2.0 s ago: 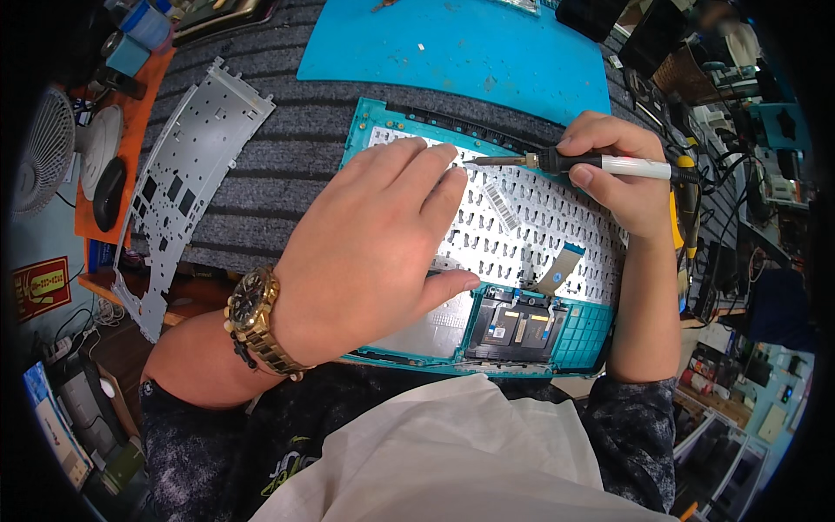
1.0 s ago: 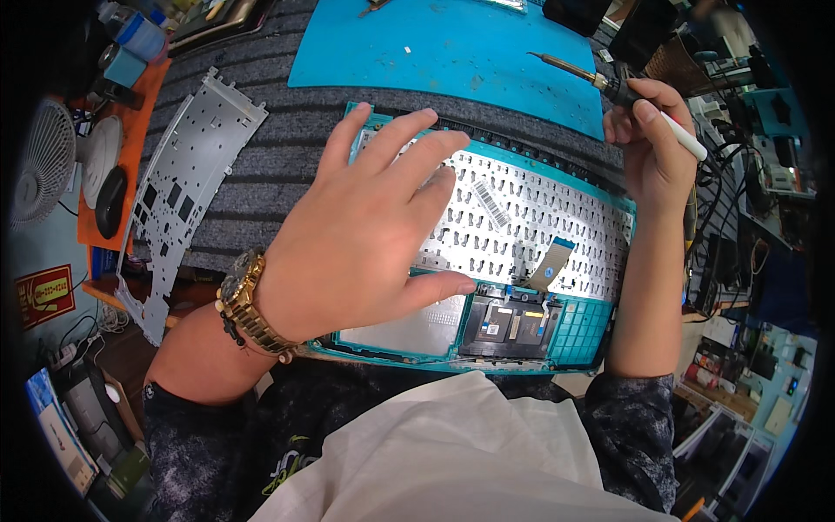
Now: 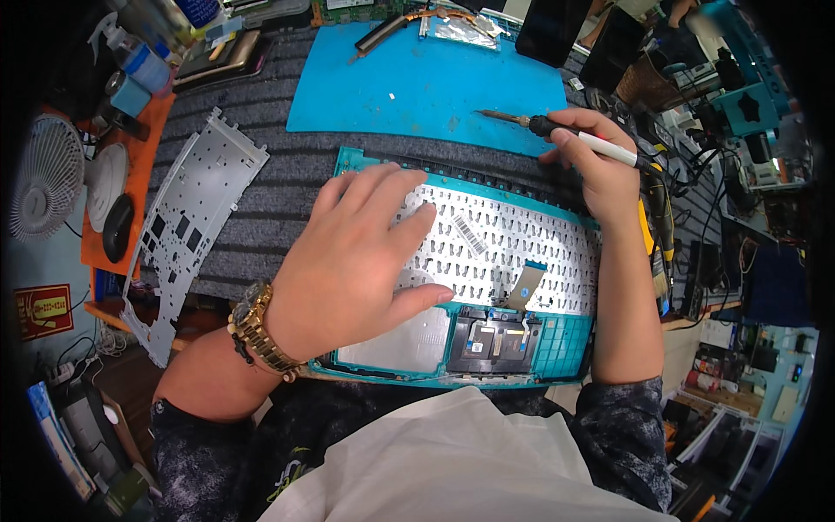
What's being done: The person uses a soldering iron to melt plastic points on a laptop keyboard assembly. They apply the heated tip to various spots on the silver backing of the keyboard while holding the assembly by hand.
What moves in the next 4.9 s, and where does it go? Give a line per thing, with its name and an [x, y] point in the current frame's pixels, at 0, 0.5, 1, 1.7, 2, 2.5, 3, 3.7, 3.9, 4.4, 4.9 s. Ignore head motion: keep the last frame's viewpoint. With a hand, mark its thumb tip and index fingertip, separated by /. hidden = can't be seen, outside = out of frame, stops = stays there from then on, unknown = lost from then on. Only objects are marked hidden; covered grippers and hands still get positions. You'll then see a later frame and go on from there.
soldering iron with black and white handle: [558, 129] [556, 130] [573, 129] [597, 128] [604, 132] [601, 138] [600, 138] [540, 168] [527, 174] [510, 178] [501, 182]

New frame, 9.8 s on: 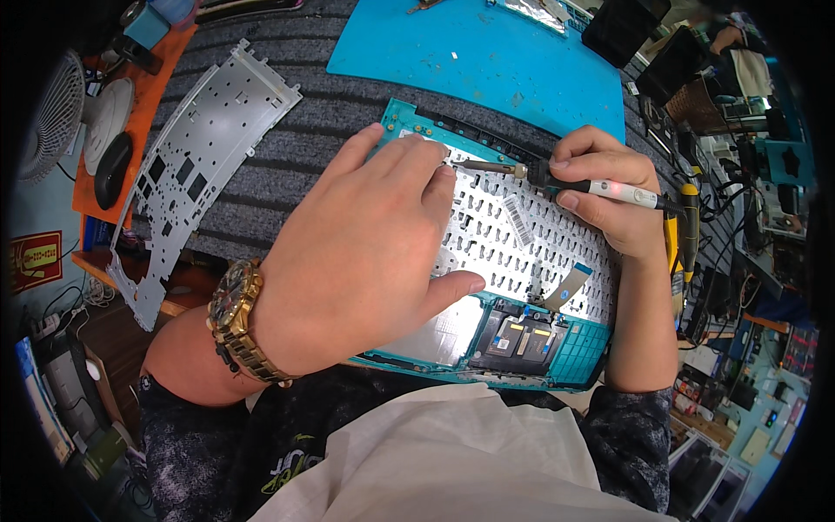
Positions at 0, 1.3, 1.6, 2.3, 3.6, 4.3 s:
soldering iron with black and white handle: [555, 179] [557, 172] [557, 171] [557, 170] [648, 123] [659, 123]

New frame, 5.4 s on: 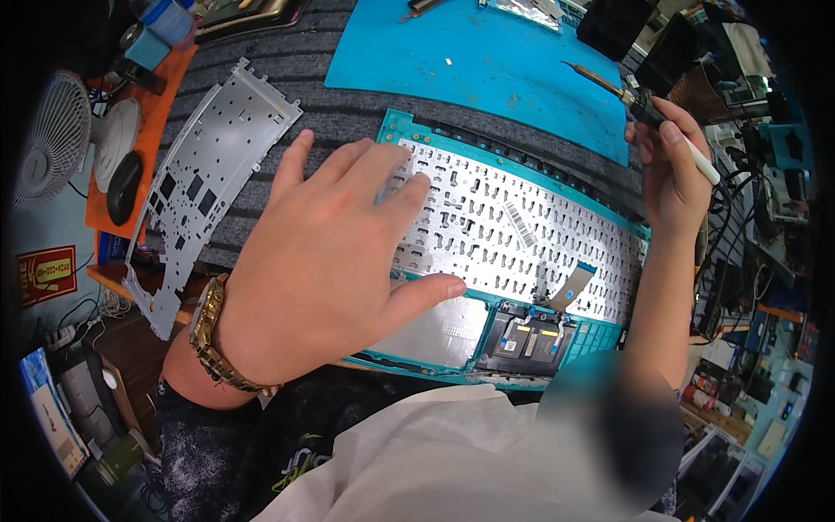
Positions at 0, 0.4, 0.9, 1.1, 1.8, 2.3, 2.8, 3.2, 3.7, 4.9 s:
soldering iron with black and white handle: [652, 115] [646, 121] [658, 127] [685, 123] [691, 141] [655, 171] [642, 173] [640, 174] hidden [594, 122]
left hand: [444, 289]/[415, 189] [444, 284]/[415, 187] [441, 282]/[413, 185] [442, 274]/[415, 183] [441, 268]/[415, 185] [434, 259]/[415, 186] [434, 258]/[415, 184] [434, 259]/[415, 185] [437, 262]/[415, 185] [435, 274]/[418, 185]
right hand: [671, 126]/[652, 98] [660, 124]/[647, 105] [667, 124]/[657, 112] [699, 121]/[689, 109] [697, 143]/[696, 132] [657, 174]/[661, 161] [639, 179]/[644, 163] [636, 182]/[642, 164] unknown

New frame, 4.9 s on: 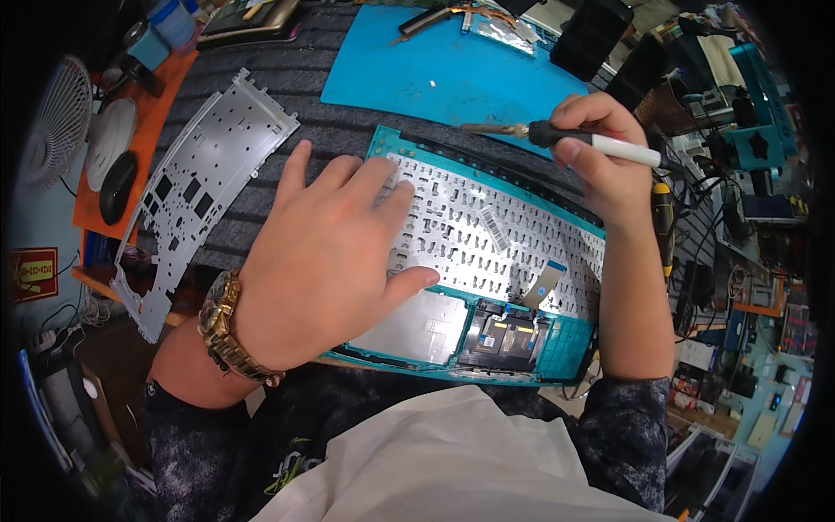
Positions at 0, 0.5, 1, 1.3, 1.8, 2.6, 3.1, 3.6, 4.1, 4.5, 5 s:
soldering iron with black and white handle: [560, 137] [506, 160] stops
right hand: [559, 145]/[562, 122] [505, 171]/[507, 148] [500, 175]/[501, 153] stops

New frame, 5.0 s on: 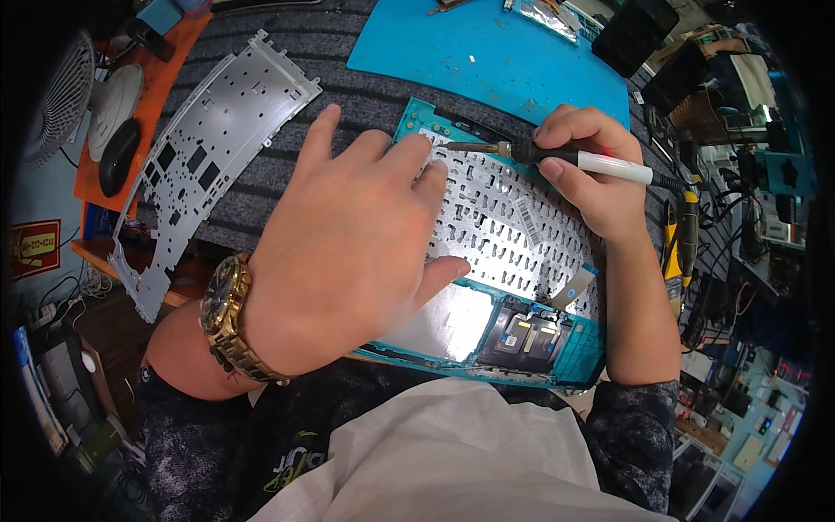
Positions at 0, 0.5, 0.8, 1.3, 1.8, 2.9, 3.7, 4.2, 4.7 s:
soldering iron with black and white handle: [544, 154] [546, 155] [543, 155] [544, 156] [577, 146] [627, 125] [690, 290] [680, 301] [684, 294]
right hand: [542, 167]/[544, 144] [542, 168]/[545, 146] [542, 168]/[544, 145] [542, 170]/[544, 147] [575, 157]/[578, 131] [631, 132]/[634, 114] [688, 294]/[696, 284] stops

